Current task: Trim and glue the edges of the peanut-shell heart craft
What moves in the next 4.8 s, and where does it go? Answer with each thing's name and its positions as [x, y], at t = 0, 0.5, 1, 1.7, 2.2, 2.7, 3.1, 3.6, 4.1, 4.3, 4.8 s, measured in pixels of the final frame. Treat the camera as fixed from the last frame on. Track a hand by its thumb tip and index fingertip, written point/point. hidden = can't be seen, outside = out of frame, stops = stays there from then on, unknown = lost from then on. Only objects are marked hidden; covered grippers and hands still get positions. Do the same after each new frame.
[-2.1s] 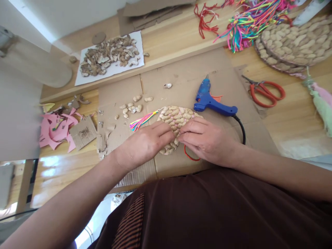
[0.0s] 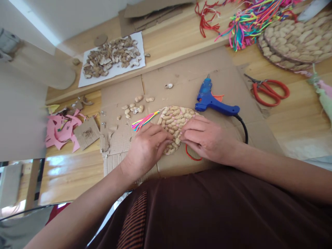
left hand: [170, 140]/[173, 141] [171, 140]/[173, 141] [171, 141]/[174, 141] [173, 144]/[175, 144] [169, 139]/[172, 139] [175, 142]/[174, 143] [169, 136]/[172, 138] [166, 139]/[170, 138] [157, 140]/[162, 136] [155, 141]/[159, 137] [148, 140]/[152, 136]
right hand: [184, 138]/[185, 144] [184, 138]/[185, 144] [184, 138]/[185, 144] [183, 138]/[185, 143] [183, 138]/[184, 143] [184, 138]/[185, 143] [184, 138]/[185, 144] [183, 141]/[180, 143] [180, 145]/[175, 146] stops

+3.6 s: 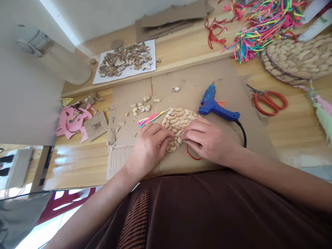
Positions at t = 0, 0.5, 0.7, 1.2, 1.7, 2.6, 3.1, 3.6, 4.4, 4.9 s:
left hand: [169, 136]/[173, 136] [161, 137]/[166, 134] [159, 137]/[163, 134] [152, 137]/[157, 133] [161, 144]/[170, 140] [164, 143]/[169, 135] [166, 143]/[173, 138] [171, 136]/[174, 138] [159, 138]/[167, 133] [155, 147]/[161, 142]
right hand: [185, 140]/[182, 142] [182, 144]/[177, 144] [183, 145]/[178, 144] [182, 145]/[178, 143] [186, 145]/[179, 139] [183, 144]/[177, 141] [186, 143]/[181, 143] [183, 143]/[180, 142] [176, 134]/[181, 135] [176, 133]/[181, 134]

